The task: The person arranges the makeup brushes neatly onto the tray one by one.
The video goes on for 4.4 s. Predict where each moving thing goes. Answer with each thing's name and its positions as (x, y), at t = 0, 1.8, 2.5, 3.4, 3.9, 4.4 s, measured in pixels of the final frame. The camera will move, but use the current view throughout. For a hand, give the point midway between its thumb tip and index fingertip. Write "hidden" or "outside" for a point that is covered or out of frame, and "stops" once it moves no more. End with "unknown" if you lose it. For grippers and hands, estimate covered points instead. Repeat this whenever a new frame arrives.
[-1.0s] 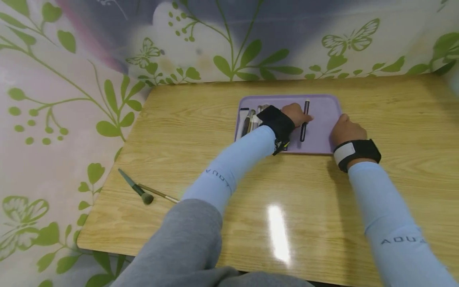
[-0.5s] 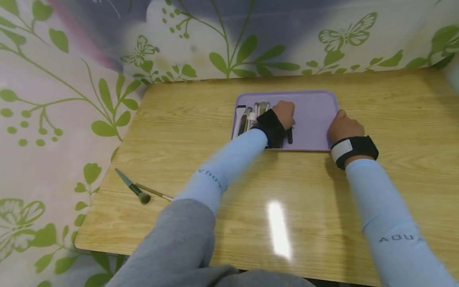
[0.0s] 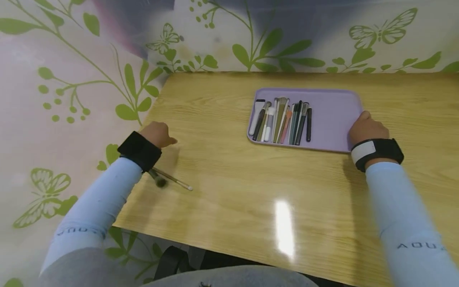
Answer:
green-handled powder brush: (153, 175) (286, 93) (320, 106) (314, 120) stops
thin gold makeup brush: (171, 179) (171, 179) (171, 179) (170, 181) (201, 160) (336, 110)
left hand: (176, 142) (280, 105) (316, 117) (176, 170) (204, 161) (327, 119)

